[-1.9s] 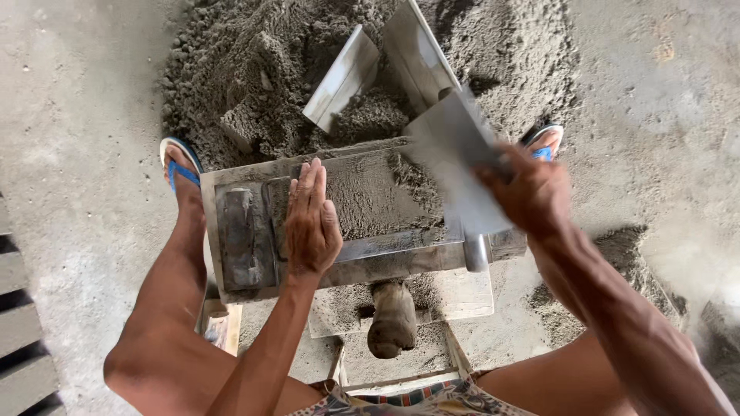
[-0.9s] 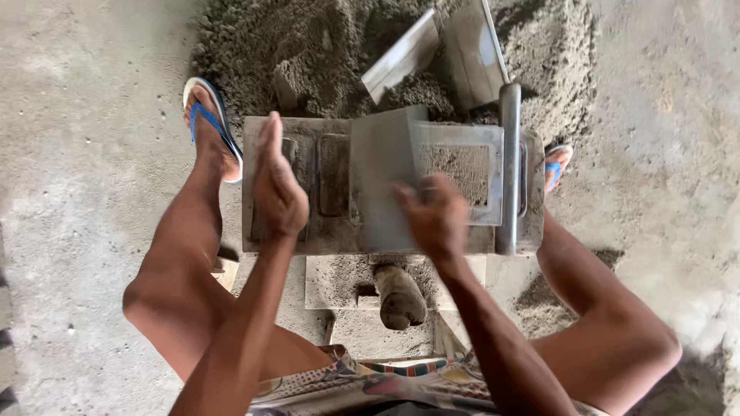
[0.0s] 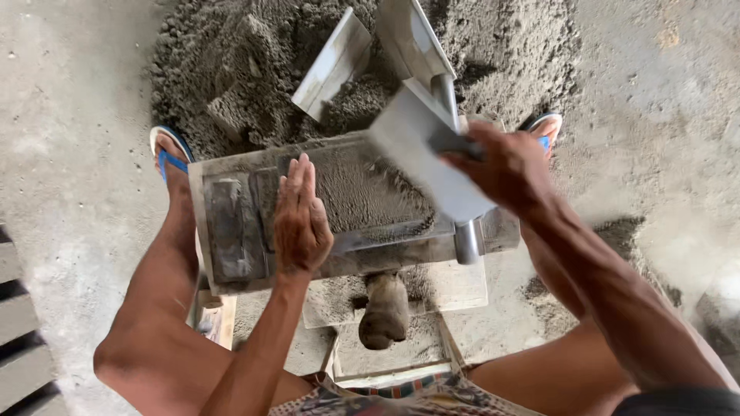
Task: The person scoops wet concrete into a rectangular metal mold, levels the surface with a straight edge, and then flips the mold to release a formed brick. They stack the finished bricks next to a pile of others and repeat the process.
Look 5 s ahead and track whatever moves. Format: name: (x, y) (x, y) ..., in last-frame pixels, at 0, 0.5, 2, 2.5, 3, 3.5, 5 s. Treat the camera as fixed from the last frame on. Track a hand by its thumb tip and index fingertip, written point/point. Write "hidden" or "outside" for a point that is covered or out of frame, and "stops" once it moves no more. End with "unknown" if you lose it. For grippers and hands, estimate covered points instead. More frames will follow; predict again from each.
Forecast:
flat metal scraper: (428, 148) (401, 190) (691, 311) outside hidden hidden hidden
dark metal press lid: (235, 228) (235, 228) (235, 228) (235, 228) (229, 216) (343, 190) (364, 200)
steel pipe: (465, 231) (465, 231) (465, 231) (465, 231) (465, 231) (463, 176) (396, 225)
left hand: (318, 206)/(314, 168) (296, 209)/(299, 170) (655, 276)/(664, 271) (451, 210)/(452, 188) (247, 210)/(212, 221) (341, 220)/(314, 186) (357, 253)/(332, 181)
right hand: (448, 162)/(466, 154) (408, 197)/(439, 188) (678, 328)/(699, 318) (495, 217)/(477, 206) (342, 227)/(333, 213) (487, 205)/(479, 214) (384, 224)/(389, 230)

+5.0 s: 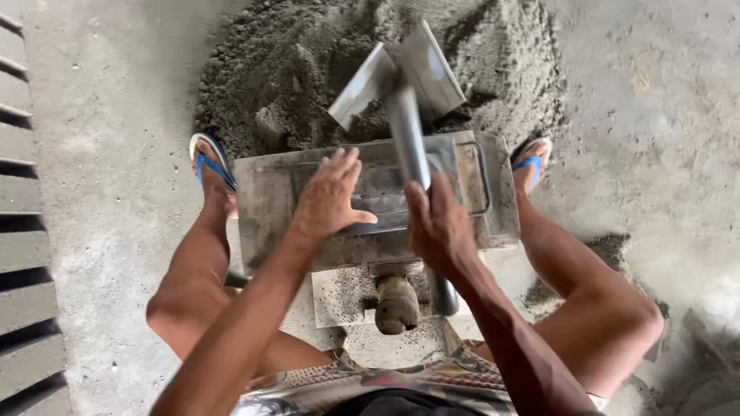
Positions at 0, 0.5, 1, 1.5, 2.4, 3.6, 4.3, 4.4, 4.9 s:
rectangular metal mold with handles: (387, 185) (387, 185) (387, 185) (387, 185) (387, 185) (393, 207) (394, 209) (404, 256) (408, 282)
dark metal press lid: (387, 187) (383, 187) (381, 193) (384, 193) (383, 187) (393, 210) (396, 227) (404, 275) (416, 354)
steel pipe: (421, 191) (400, 222) (408, 217) (412, 218) (409, 220) (493, 187) stops
left hand: (382, 229)/(362, 171) (377, 225)/(357, 171) (375, 225)/(357, 173) (376, 228)/(358, 175) (382, 229)/(353, 170) (306, 185)/(305, 198) (341, 160)/(331, 177) (341, 204)/(334, 218) (333, 291)/(338, 304)
right hand: (413, 186)/(414, 198) (384, 193)/(388, 239) (393, 189)/(395, 219) (403, 203)/(400, 223) (398, 206)/(402, 228) (469, 160)/(461, 167) (490, 228)/(478, 233) (497, 265)/(488, 268) (489, 277)/(478, 290)

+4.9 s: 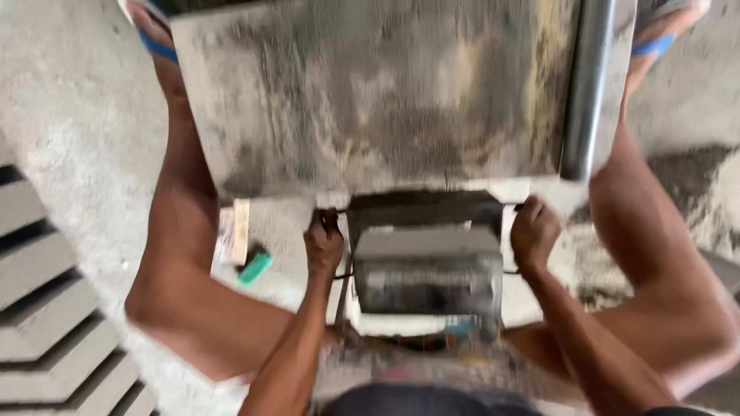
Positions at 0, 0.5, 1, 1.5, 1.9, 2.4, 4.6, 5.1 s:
rectangular metal mold with handles: (425, 220) (426, 208) (542, 414) (542, 414) (542, 414) (542, 414) hidden hidden
dark metal press lid: (425, 284) (415, 280) (443, 296) (405, 251) (218, 102) (216, 141) hidden hidden
fresh concrete brick: (425, 243) (407, 292) (407, 292) (407, 292) (407, 292) (407, 292) hidden hidden
left hand: (327, 211)/(336, 224) (334, 212)/(337, 212) (450, 326)/(445, 279) (409, 270)/(386, 222) (248, 113)/(217, 107) (291, 207)/(307, 197) unknown
right hand: (536, 203)/(516, 216) (527, 204)/(525, 192) (505, 350)/(511, 311) (456, 289)/(455, 253) (243, 81)/(206, 36) (530, 200)/(528, 171) unknown

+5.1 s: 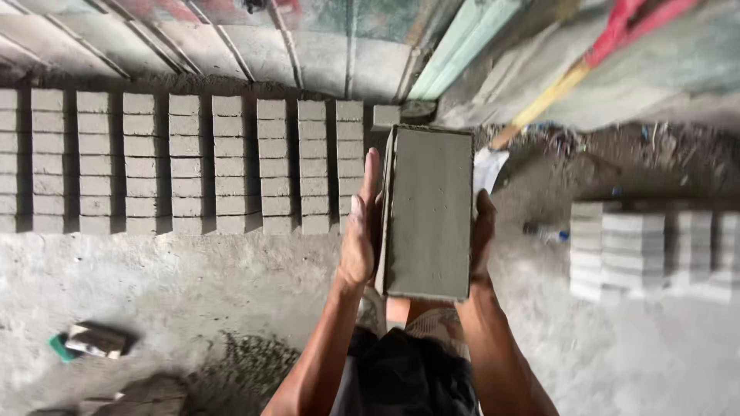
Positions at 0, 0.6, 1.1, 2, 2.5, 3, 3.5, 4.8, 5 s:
fresh concrete brick: (428, 214) (413, 146) (397, 151) (394, 150) (399, 153) (404, 151) (404, 150) hidden hidden
dark rectangular base plate: hidden hidden (396, 170) (393, 165) (398, 167) (403, 166) (403, 166) outside outside
left hand: (355, 207)/(372, 163) (393, 145)/(392, 136) (376, 137)/(378, 143) (375, 132)/(373, 132) (374, 136)/(372, 136) (377, 148)/(382, 154) (379, 153)/(386, 158) outside outside
right hand: (479, 206)/(439, 187) (435, 153)/(432, 146) (413, 151)/(409, 147) (417, 153)/(412, 152) (422, 156)/(416, 156) (418, 165)/(412, 166) (408, 160)/(405, 161) outside outside

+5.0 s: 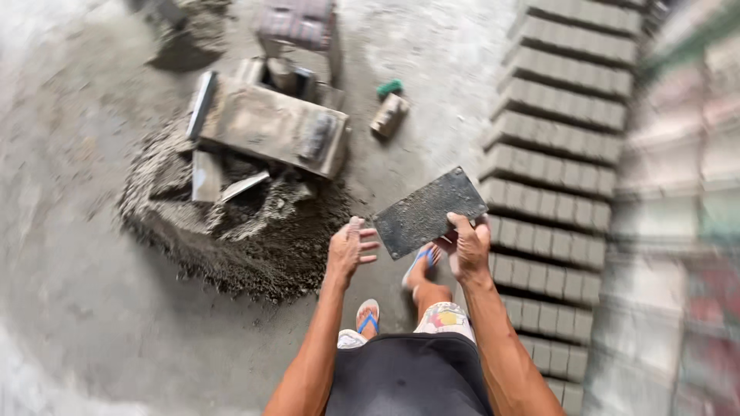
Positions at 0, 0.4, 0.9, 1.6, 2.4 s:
dark rectangular base plate: (429, 213) (359, 90) (246, 25) (227, 86) (260, 108)
left hand: (356, 221)/(367, 226) (325, 115)/(330, 129) (268, 102)/(267, 105) (248, 94)/(266, 102) (275, 111)/(284, 123)
right hand: (449, 220)/(463, 213) (397, 57)/(395, 63) outside (198, 65)/(199, 73) (244, 96)/(233, 102)

